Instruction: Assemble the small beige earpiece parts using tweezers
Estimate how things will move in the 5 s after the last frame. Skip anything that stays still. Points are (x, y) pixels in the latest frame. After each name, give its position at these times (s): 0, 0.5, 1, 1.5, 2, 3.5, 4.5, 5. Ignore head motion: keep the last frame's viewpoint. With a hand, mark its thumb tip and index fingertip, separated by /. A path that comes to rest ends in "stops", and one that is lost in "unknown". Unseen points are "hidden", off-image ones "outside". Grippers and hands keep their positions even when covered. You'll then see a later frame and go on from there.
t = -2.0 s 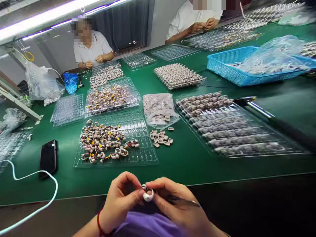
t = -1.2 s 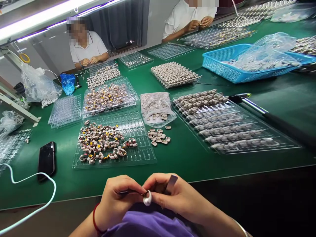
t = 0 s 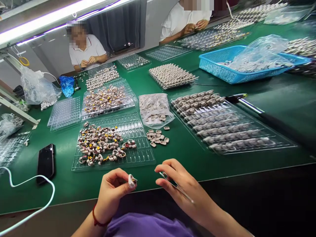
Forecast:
white-tipped metal tweezers: (177, 187) (186, 204) (179, 190) (172, 207) (163, 170) (173, 137) (165, 184) (165, 183)
beige hooked earpiece: (132, 182) (135, 182) (136, 185) (138, 187) (134, 184) (132, 182) (143, 182) (146, 182)
small beige earpiece cover: hidden hidden hidden hidden hidden (161, 137) (145, 186) (143, 185)
left hand: (136, 185)/(130, 185) (140, 187)/(133, 184) (140, 189)/(135, 187) (142, 192)/(136, 187) (137, 187)/(131, 182) (136, 186)/(130, 180) (142, 188)/(140, 180) (146, 191)/(142, 182)
right hand: (158, 179)/(154, 176) (160, 208)/(155, 195) (159, 196)/(154, 191) (154, 211)/(152, 222) (170, 171)/(150, 163) (162, 136)/(163, 138) (146, 184)/(145, 182) (146, 186)/(144, 186)

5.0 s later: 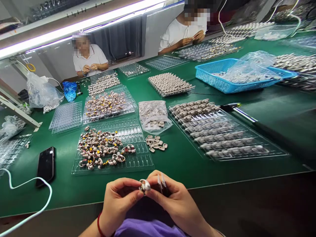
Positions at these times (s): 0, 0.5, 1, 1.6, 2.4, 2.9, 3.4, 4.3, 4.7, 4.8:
white-tipped metal tweezers: (163, 187) (163, 188) (163, 190) (166, 194) (164, 198) (175, 172) (208, 111) (152, 151) (167, 153) (169, 155)
beige hooked earpiece: (145, 186) (145, 189) (146, 191) (145, 197) (148, 201) (159, 168) (200, 111) hidden hidden hidden
beige hooked earpiece: (131, 149) (131, 149) (131, 149) (131, 149) (131, 149) (131, 149) (131, 149) (136, 156) (147, 155) (148, 156)
small beige earpiece cover: (142, 189) (142, 191) (143, 194) (143, 199) hidden hidden hidden hidden hidden hidden
beige hooked earpiece: hidden hidden hidden hidden hidden hidden (123, 150) (133, 159) (131, 160) (132, 162)
left hand: (145, 194)/(141, 186) (144, 198)/(142, 190) (144, 200)/(143, 194) (144, 200)/(144, 202) (143, 205)/(143, 188) (135, 179)/(135, 169) (117, 176)/(118, 170) (128, 170)/(130, 158) (134, 163)/(136, 153) (139, 167)/(138, 158)
right hand: (145, 189)/(143, 190) (145, 193)/(145, 193) (145, 197)/(145, 198) (143, 202)/(149, 209) (145, 197)/(145, 208) (167, 160)/(158, 161) (188, 112)/(190, 110) (138, 153)/(136, 153) (148, 153)/(145, 151) (150, 154)/(146, 152)

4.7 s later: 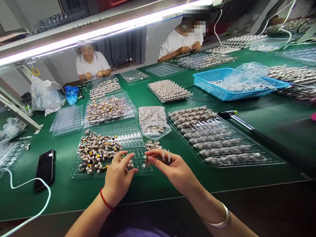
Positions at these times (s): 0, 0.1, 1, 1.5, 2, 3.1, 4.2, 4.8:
white-tipped metal tweezers: (166, 158) (169, 161) (164, 196) (162, 194) (170, 185) (174, 191) (177, 204) (182, 214)
beige hooked earpiece: (147, 160) (147, 161) (142, 180) (145, 185) (145, 180) (146, 186) (147, 189) (149, 193)
left hand: (134, 168)/(136, 157) (138, 172)/(137, 163) (144, 183)/(144, 179) (144, 183)/(143, 182) (143, 184)/(143, 181) (144, 190)/(143, 188) (144, 193)/(147, 188) (146, 198)/(149, 192)
right hand: (148, 158)/(145, 156) (149, 159)/(146, 157) (148, 185)/(139, 181) (147, 187)/(141, 185) (148, 183)/(144, 176) (149, 188)/(146, 187) (150, 193)/(147, 192) (155, 199)/(149, 195)

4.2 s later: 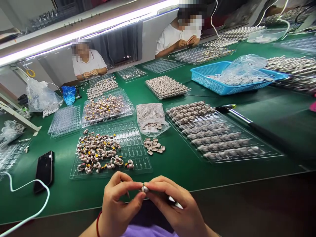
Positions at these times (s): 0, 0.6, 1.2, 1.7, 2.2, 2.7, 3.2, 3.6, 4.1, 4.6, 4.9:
white-tipped metal tweezers: (174, 201) (179, 211) (179, 215) (173, 196) (171, 190) (162, 187) (163, 183) (161, 183) (161, 184) (162, 187) (162, 189)
beige hooked earpiece: (144, 188) (146, 192) (146, 200) (144, 189) (144, 182) (143, 183) (144, 182) (145, 185) (146, 188) (146, 195) (142, 189)
left hand: (142, 192)/(144, 187) (144, 197)/(146, 190) (140, 200)/(149, 202) (143, 187)/(143, 179) (136, 189)/(137, 180) (140, 186)/(142, 181) (139, 186)/(146, 181) (140, 188)/(148, 183) (140, 191)/(149, 187) (136, 192)/(149, 194) (136, 192)/(144, 186)
right hand: (148, 192)/(144, 191) (153, 197)/(146, 194) (150, 201)/(146, 208) (152, 186)/(144, 186) (150, 180)/(144, 181) (142, 185)/(144, 189) (145, 181)/(143, 185) (142, 185)/(145, 184) (144, 191)/(147, 188) (144, 197)/(146, 194) (142, 192)/(145, 191)

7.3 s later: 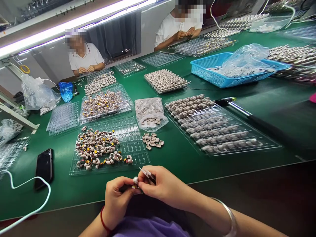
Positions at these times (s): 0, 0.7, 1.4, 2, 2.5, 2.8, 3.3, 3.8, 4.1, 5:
white-tipped metal tweezers: (150, 176) (147, 176) (145, 170) (146, 179) (146, 179) (146, 179) (147, 190) (149, 189) (149, 175) (156, 179)
left hand: (141, 188)/(138, 187) (138, 188)/(136, 187) (136, 184)/(134, 180) (136, 184)/(134, 179) (134, 184)/(134, 179) (132, 184)/(133, 180) (134, 180)/(134, 176) (131, 176)/(136, 174) (131, 177)/(136, 175) (132, 178)/(136, 176)
right hand: (139, 187)/(144, 189) (137, 186)/(142, 185) (132, 183)/(137, 178) (137, 183)/(136, 184) (137, 181)/(136, 186) (137, 182)/(136, 186) (143, 184)/(130, 180) (142, 185)/(133, 175) (148, 177)/(137, 172) (147, 180)/(141, 184)

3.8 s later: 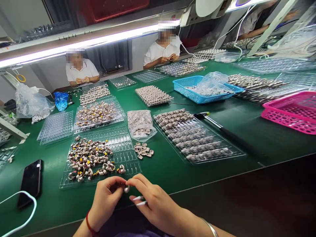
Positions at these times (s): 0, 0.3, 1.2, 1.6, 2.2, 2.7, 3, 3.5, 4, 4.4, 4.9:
white-tipped metal tweezers: (142, 200) (142, 186) (148, 190) (149, 191) (149, 194) (149, 193) (145, 196) (152, 207) (156, 204) (159, 208) (158, 210)
beige hooked earpiece: (126, 188) (127, 188) (128, 190) (128, 190) (128, 189) (128, 190) (126, 193) (134, 204) (137, 203) (138, 205) (136, 207)
left hand: (124, 187)/(129, 186) (124, 189)/(129, 186) (125, 190)/(130, 187) (126, 190)/(129, 188) (124, 190)/(128, 188) (125, 190)/(128, 188) (126, 194)/(126, 189) (135, 200)/(130, 193) (133, 201)/(132, 201) (135, 204)/(132, 201) (139, 206)/(132, 197)
right hand: (135, 197)/(126, 186) (141, 188)/(131, 182) (140, 191)/(134, 196) (139, 193)/(134, 196) (141, 196)/(133, 195) (138, 194)/(131, 193) (141, 190)/(130, 191) (141, 201)/(136, 212) (142, 199)/(138, 208) (141, 200)/(138, 210) (140, 203)/(130, 203)

